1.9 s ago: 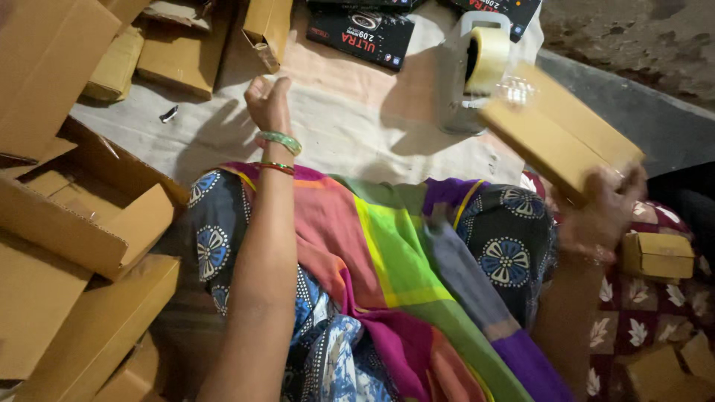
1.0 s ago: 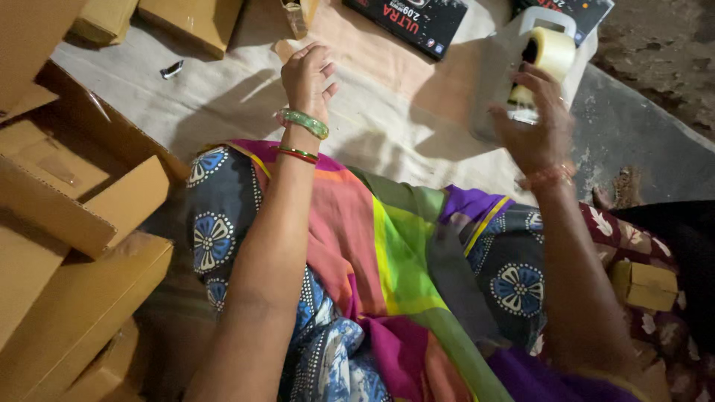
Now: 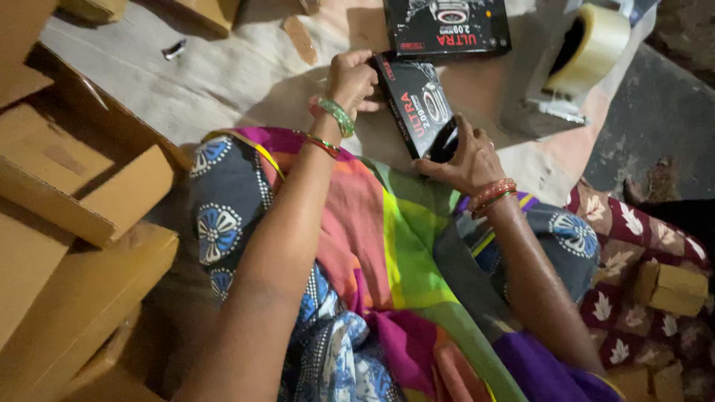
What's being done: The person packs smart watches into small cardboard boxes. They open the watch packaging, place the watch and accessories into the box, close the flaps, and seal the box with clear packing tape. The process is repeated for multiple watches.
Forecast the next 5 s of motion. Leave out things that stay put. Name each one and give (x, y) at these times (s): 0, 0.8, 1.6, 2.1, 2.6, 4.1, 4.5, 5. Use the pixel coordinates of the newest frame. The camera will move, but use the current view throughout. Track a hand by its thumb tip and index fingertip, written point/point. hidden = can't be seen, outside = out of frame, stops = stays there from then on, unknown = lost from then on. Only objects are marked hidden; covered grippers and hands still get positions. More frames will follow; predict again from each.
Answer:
black smart watch box lid: (418, 106) (421, 85) (434, 76) (454, 78) (438, 93) (524, 101) stops
white watch box tray: (402, 114) (404, 93) (396, 93) (384, 84) (357, 93) (363, 73) (365, 74) (351, 67)
smart watch body: hidden hidden (382, 46) (368, 27) (353, 39) (482, 83) stops
white charging cable: hidden hidden (410, 104) (399, 91) (384, 103) (476, 153) stops
black watch strap with buckle: hidden hidden hidden (402, 145) (366, 158) (399, 180) stops
white paper leaflet: hidden hidden hidden (409, 88) (385, 102) (431, 132) (491, 91) (467, 102)
left hand: (373, 77)/(372, 55) (391, 83)/(391, 52) (380, 81)/(371, 70) (358, 50)/(360, 51) (347, 54)/(345, 38) (331, 36)/(330, 4) (335, 38)/(335, 7) (310, 30)/outside
right hand: (421, 169)/(460, 119) (410, 129)/(442, 83) (429, 112)/(433, 84) (447, 108)/(446, 78) (428, 149)/(450, 87) (414, 143)/(428, 105) (475, 104)/(499, 82) (406, 135)/(421, 138)

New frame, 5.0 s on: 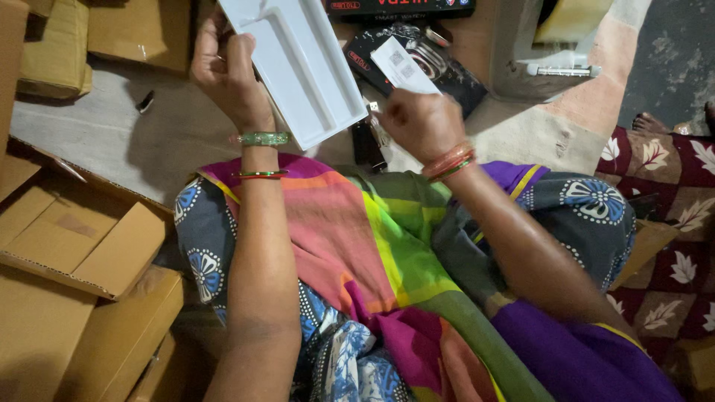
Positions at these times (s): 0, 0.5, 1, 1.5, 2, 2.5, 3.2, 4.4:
white watch box tray: (296, 61) (293, 59) (343, 57) (347, 54) (348, 53) (298, 40) (312, 42) (320, 37)
black ribbed watch strap: (364, 143) (382, 103) (400, 49) (391, 42) (371, 53) (327, 37) (340, 34) (334, 22)
black watch strap with buckle: (375, 161) (375, 161) (375, 161) (375, 161) (375, 161) (376, 102) (399, 69) (360, 44)
left hand: (241, 38)/(234, 6) (239, 38)/(227, 2) (303, 42)/(302, 16) (311, 39)/(308, 19) (303, 38)/(303, 18) (239, 29)/(238, 48) (251, 38)/(255, 36) (263, 29)/(263, 19)
right hand: (374, 114)/(392, 112) (380, 115)/(389, 106) (406, 69)/(419, 52) (402, 69)/(414, 57) (401, 62)/(412, 59) (373, 117)/(388, 113) (411, 79)/(418, 77) (389, 99)/(411, 99)

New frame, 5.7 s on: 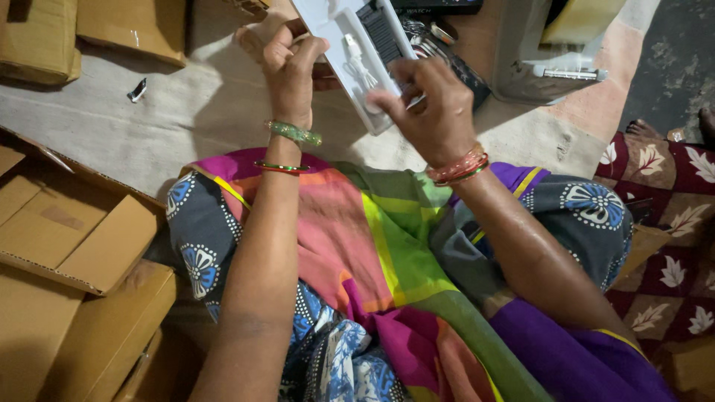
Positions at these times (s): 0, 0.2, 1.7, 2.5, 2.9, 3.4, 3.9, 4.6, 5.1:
white watch box tray: (360, 47) (341, 44) (336, 42) (373, 79) (378, 81) (376, 80) (377, 80) (385, 97) (388, 101)
smart watch body: (444, 30) (437, 37) (412, 102) (446, 64) (441, 44) (375, 86) (376, 82) (396, 50) (378, 47)
white charging cable: (362, 69) (351, 70) (337, 53) (372, 117) (375, 123) (373, 127) (376, 126) (376, 138) (379, 143)
black ribbed watch strap: (380, 28) (351, 21) (350, 20) (393, 81) (398, 86) (400, 109) (402, 105) (404, 117) (406, 123)
black watch strap with buckle: (391, 54) (380, 62) (377, 68) (400, 120) (402, 128) (400, 132) (406, 135) (399, 151) (403, 156)
white paper leaflet: (419, 100) (419, 100) (419, 100) (419, 100) (419, 100) (419, 100) (419, 100) (419, 100) (409, 83)
left hand: (318, 44)/(319, 29) (287, 34)/(290, 23) (289, 40)/(290, 32) (338, 58)/(344, 50) (346, 63)/(348, 58) (343, 62)/(347, 54) (343, 64)/(347, 54) (357, 80)/(365, 69) (359, 87)/(366, 76)
right hand: (380, 94)/(400, 69) (442, 61)/(443, 37) (499, 26)/(359, 41) (469, 19)/(439, 45) (481, 10)/(438, 20) (420, 78)/(409, 33) (396, 109)/(378, 67) (403, 55)/(404, 41) (388, 56)/(390, 42)

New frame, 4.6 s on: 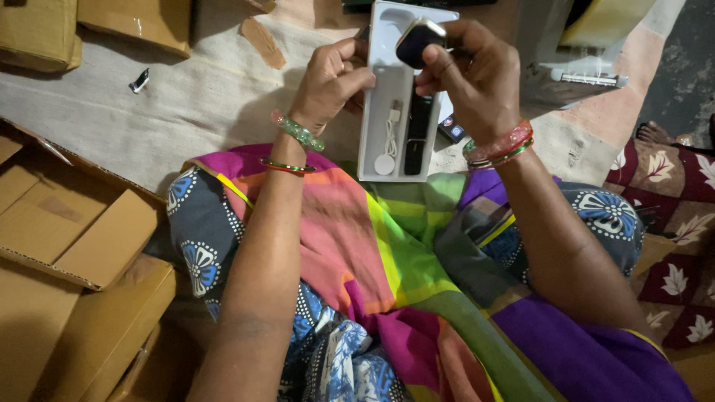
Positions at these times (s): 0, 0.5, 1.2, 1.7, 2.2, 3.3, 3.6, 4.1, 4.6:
black smart watch box lid: (449, 112) (449, 112) (449, 112) (449, 112) (449, 112) (466, 51) (476, 50) (421, 56) (393, 62)
white watch box tray: (402, 92) (405, 96) (344, 43) (352, 46) (376, 56) (341, 41) (333, 35) (374, 62) (365, 84)
smart watch body: (420, 44) (400, 39) outside outside hidden hidden hidden hidden hidden
white charging cable: (391, 136) (394, 142) (350, 71) (357, 74) (391, 113) (366, 87) (360, 83) hidden hidden
black ribbed watch strap: (420, 114) (423, 120) (361, 24) (370, 26) (399, 26) (366, 12) (356, 8) hidden hidden
black watch strap with buckle: (414, 151) (418, 156) (386, 68) (395, 75) (417, 106) (395, 58) (384, 43) hidden hidden
white paper leaflet: (445, 106) (433, 84) (422, 60) (456, 37) (373, 49) (339, 33) (329, 32) (368, 55) hidden
left hand: (373, 72)/(382, 60) (375, 80)/(383, 68) (284, 18)/(283, 30) (299, 5)/(293, 30) (329, 30)/(337, 16) (267, 6)/(265, 20) (256, 16)/(259, 19) (335, 30)/(336, 13) (307, 19)/outside
right hand: (427, 49)/(429, 33) (410, 48)/(413, 33) (413, 110)/(446, 60) (466, 54)/(479, 27) (402, 65)/(431, 30) (475, 73)/(463, 34) (532, 46)/(508, 38) (416, 97)/(447, 12) (391, 121)/(416, 25)

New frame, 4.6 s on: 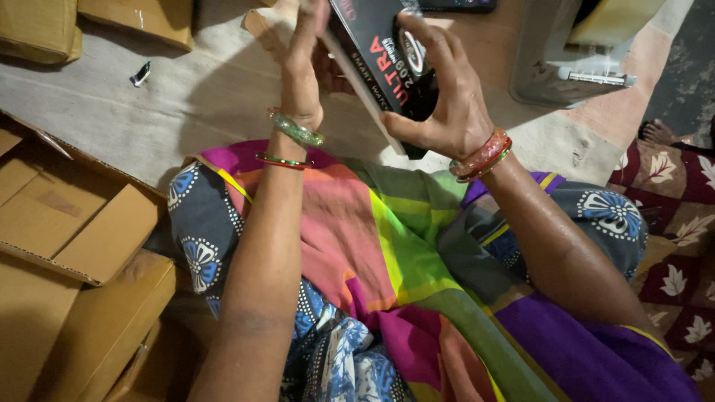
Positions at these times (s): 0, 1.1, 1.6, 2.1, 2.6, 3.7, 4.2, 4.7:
black smart watch box lid: (391, 61) (351, 73) (352, 72) (346, 84) (327, 91) (413, 37) (473, 14) (558, 25)
white watch box tray: (363, 84) (332, 88) (339, 90) (358, 106) (356, 82) (435, 25) (488, 7) (583, 14)
open brown cardboard box: hidden hidden hidden outside outside hidden hidden (334, 54)
left hand: (304, 18)/outside (267, 10)/outside (284, 2)/(309, 2) (290, 2)/outside outside outside unknown
right hand: (389, 120)/(413, 24) (367, 159)/(358, 58) (377, 149)/(371, 49) (379, 139)/(367, 68) (383, 153)/(384, 79) (483, 64)/(501, 31) (522, 49)/(537, 16) (645, 78)/(707, 25)

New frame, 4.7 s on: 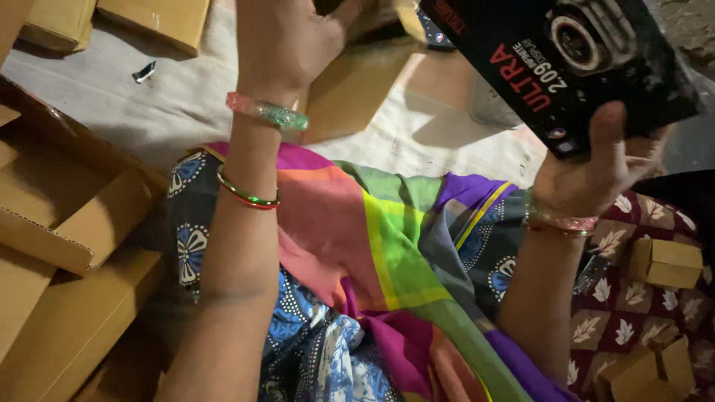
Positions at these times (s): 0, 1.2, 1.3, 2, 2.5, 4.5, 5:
black smart watch box lid: (559, 61) (569, 101) (563, 100) (562, 111) (552, 119) hidden hidden
white watch box tray: (559, 61) (569, 101) (563, 100) (562, 111) (552, 119) hidden hidden
open brown cardboard box: (355, 73) (399, 89) (398, 88) (387, 87) (380, 85) (388, 85) (373, 88)
left hand: outside/(335, 1) (409, 93)/(409, 34) (408, 91)/(412, 27) (390, 81)/(432, 42) (375, 93)/(424, 53) (422, 60)/(444, 39) (416, 41)/(435, 31)
right hand: (607, 112)/(644, 78) (672, 158)/(676, 154) (671, 160)/(683, 150) (667, 161)/(666, 162) (668, 177)/(672, 175) unknown

